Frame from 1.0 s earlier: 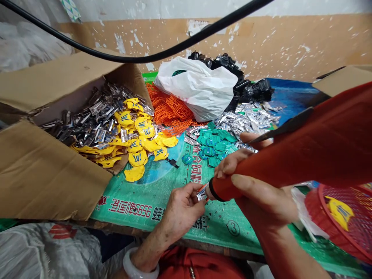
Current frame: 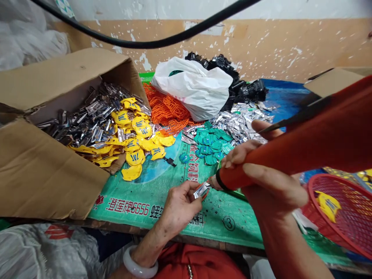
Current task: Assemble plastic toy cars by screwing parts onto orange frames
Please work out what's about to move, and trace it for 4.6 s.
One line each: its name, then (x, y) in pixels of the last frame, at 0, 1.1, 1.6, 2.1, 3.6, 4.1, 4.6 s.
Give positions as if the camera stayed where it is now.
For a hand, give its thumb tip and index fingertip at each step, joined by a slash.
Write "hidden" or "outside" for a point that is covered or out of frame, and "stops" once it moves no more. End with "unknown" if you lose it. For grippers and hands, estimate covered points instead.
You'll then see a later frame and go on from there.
orange electric screwdriver: (302, 145) (312, 158) (309, 149) (305, 151) hidden (298, 84) (298, 84)
orange plastic toy car frame: (202, 194) (204, 184) (200, 187) (200, 185) (204, 198) (167, 196) (144, 195)
left hand: (201, 198)/(204, 189) (199, 205)/(212, 190) (208, 201)/(215, 203) (210, 201)/(216, 200) (195, 196)/(199, 195) (166, 193)/(169, 177) (137, 186)/(145, 174)
right hand: (240, 164)/(255, 130) (240, 179)/(251, 146) (239, 177)/(251, 138) (244, 175)/(255, 135) unknown

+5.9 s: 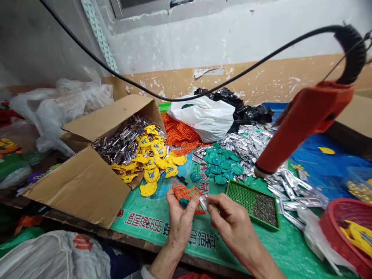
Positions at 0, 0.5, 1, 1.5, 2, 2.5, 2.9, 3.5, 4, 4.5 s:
orange plastic toy car frame: (187, 197) (193, 196) (194, 195) (205, 194) (207, 197) (207, 200) (211, 202) (218, 207) stops
silver toy car side part: (203, 203) (205, 215) (204, 203) (210, 207) (210, 206) (213, 213) (215, 218) (220, 227) stops
left hand: (194, 196)/(183, 188) (199, 200)/(193, 193) (190, 195)/(194, 190) (190, 199)/(183, 184) (211, 211)/(213, 206) (214, 219)/(214, 209) (216, 225)/(215, 213) (216, 230)/(219, 225) stops
right hand: (206, 208)/(202, 207) (206, 219)/(200, 212) (209, 205)/(210, 209) (214, 204)/(213, 202) (219, 207)/(215, 204) (223, 213)/(222, 215) (227, 221)/(228, 223) (235, 230)/(232, 232) (234, 229)/(231, 232) (233, 228)/(228, 229)

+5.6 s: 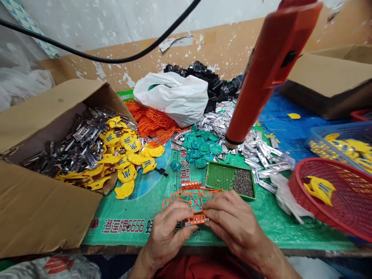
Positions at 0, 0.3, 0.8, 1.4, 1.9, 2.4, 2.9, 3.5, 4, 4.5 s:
orange electric screwdriver: (267, 74) (267, 74) (267, 74) (267, 74) (267, 74) (267, 74) (249, 83) (211, 127) (201, 153) (201, 155)
orange plastic toy car frame: (192, 201) (193, 201) (200, 203) (199, 202) (184, 210) (187, 216) (188, 209) (188, 210) (184, 215) (189, 213)
silver toy car side part: (195, 222) (195, 223) (199, 224) hidden hidden (192, 213) (186, 204) (186, 202) (187, 203) (191, 202)
left hand: (197, 226)/(196, 220) (196, 226)/(196, 221) (197, 227)/(196, 226) (190, 222)/(200, 217) (183, 222)/(186, 227) (194, 218)/(194, 229) (187, 206)/(189, 211) (187, 207)/(188, 207) (186, 207)/(186, 207) (190, 207)/(190, 208)
right hand: (205, 220)/(202, 219) (205, 220)/(202, 220) (216, 220)/(208, 216) (214, 221)/(207, 219) (190, 224)/(196, 225) (189, 218)/(189, 219) (227, 112)/(229, 92) (191, 152)/(193, 126) (188, 176)/(192, 142) (191, 175)/(196, 143)

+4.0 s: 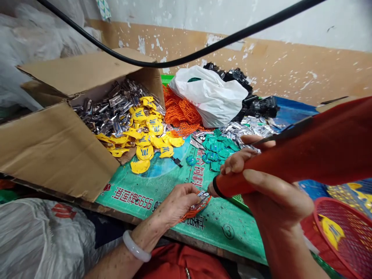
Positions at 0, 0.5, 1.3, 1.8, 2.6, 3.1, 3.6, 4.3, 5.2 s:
orange electric screwdriver: (302, 153) (297, 155) (297, 156) (292, 159) (294, 163) (325, 172) (313, 185) (320, 190) (325, 185)
orange plastic toy car frame: (198, 207) (201, 207) (202, 207) (202, 207) (202, 208) (201, 206) (197, 186) (206, 186) (213, 193)
silver toy car side part: (202, 197) (205, 197) (204, 198) (204, 199) (205, 200) (203, 198) (195, 186) (205, 190) (212, 198)
left hand: (201, 200)/(200, 200) (204, 201)/(203, 203) (205, 203)/(203, 205) (203, 202)/(202, 204) (206, 203)/(205, 205) (206, 200)/(204, 200) (197, 188)/(199, 187) (204, 202)/(212, 200) (213, 209)/(217, 214)
right hand: (243, 171)/(255, 142) (245, 172)/(259, 144) (241, 173)/(256, 145) (246, 176)/(249, 142) (235, 185)/(240, 153) (241, 187)/(251, 149) (244, 196)/(253, 164) (245, 197)/(252, 171) (270, 194)/(276, 155)

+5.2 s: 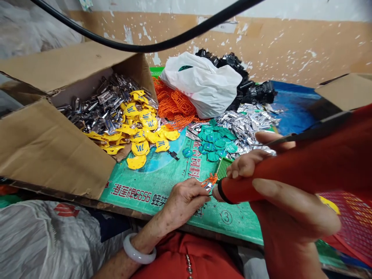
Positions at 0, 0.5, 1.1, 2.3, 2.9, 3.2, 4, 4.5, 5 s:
orange electric screwdriver: (305, 161) (305, 161) (302, 159) (294, 155) (288, 157) (285, 160) (283, 159) (282, 162) (281, 162)
left hand: (210, 198)/(214, 202) (208, 196)/(212, 202) (204, 195)/(210, 179) (204, 196)/(211, 185) stops
right hand: (256, 177)/(264, 138) (260, 182)/(261, 136) (258, 176)/(265, 135) (251, 170)/(258, 135) (250, 171)/(258, 136) (243, 175)/(257, 139) (240, 173)/(253, 134) stops

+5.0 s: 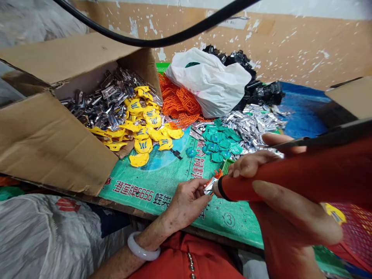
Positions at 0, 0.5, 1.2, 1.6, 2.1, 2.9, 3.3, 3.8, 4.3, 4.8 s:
orange electric screwdriver: (305, 170) (306, 172) (318, 167) (315, 165) (309, 172) (309, 174) (308, 174) (307, 170) (306, 164) (305, 164)
orange plastic toy car frame: (215, 177) (216, 177) (215, 176) (213, 175) (210, 175) (207, 172) (208, 173) (208, 173) (204, 173) (207, 177)
silver toy car side part: (210, 186) (210, 185) (211, 183) (211, 181) (210, 181) (208, 178) (209, 179) (208, 180) (206, 176) (208, 180)
left hand: (212, 195)/(215, 188) (213, 195)/(216, 187) (213, 193)/(215, 180) (214, 192)/(218, 185) (214, 190)/(214, 193) (210, 189)/(213, 193) (210, 190)/(213, 194) (207, 193)/(206, 172) (204, 181)/(205, 181) (203, 186)/(205, 185)
right hand: (259, 181)/(272, 139) (252, 180)/(273, 142) (266, 174)/(280, 134) (281, 172)/(294, 132) (296, 177)/(301, 132) (292, 180)/(298, 135) (285, 181)/(290, 136) (280, 175)/(291, 133) (269, 169)/(287, 132) (270, 170)/(285, 130)

